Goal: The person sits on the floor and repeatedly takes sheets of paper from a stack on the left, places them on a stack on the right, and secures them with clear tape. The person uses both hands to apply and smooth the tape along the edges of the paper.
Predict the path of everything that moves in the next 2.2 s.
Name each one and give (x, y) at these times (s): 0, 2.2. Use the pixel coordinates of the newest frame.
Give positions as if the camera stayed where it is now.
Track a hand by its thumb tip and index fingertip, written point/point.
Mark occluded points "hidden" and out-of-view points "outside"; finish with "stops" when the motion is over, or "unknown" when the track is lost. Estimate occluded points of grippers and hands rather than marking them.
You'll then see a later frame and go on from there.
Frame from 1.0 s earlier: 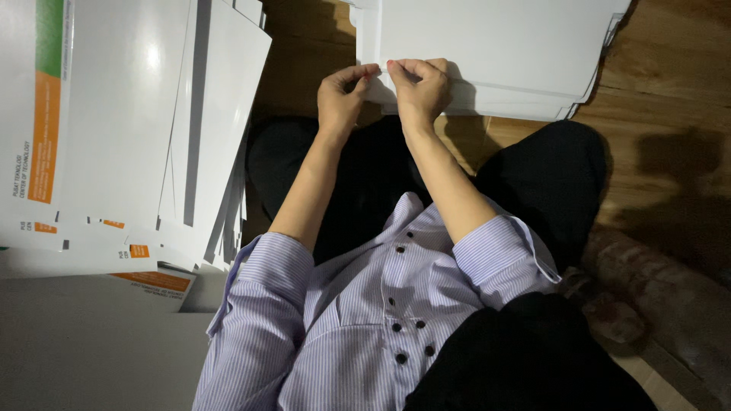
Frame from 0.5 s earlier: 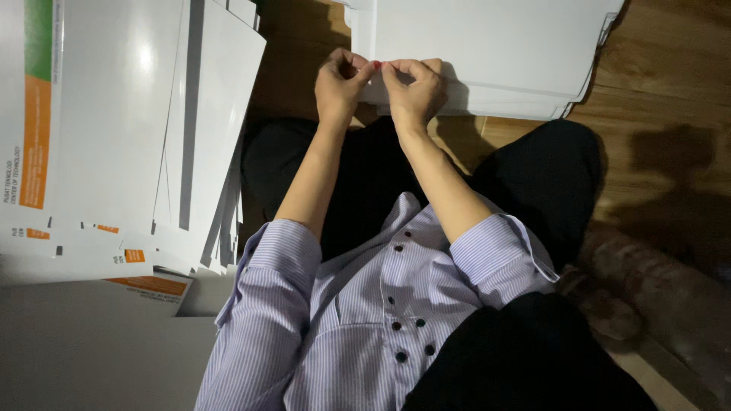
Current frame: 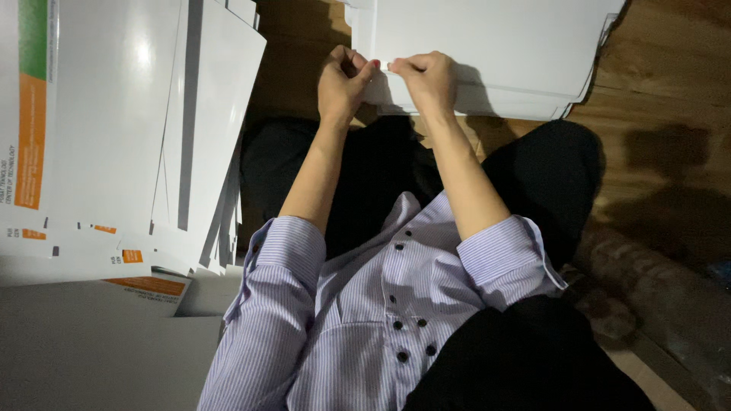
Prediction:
left hand: (375, 63)/(363, 70) (294, 61)/(296, 76)
right hand: (392, 63)/(394, 76) (694, 312)/(689, 312)

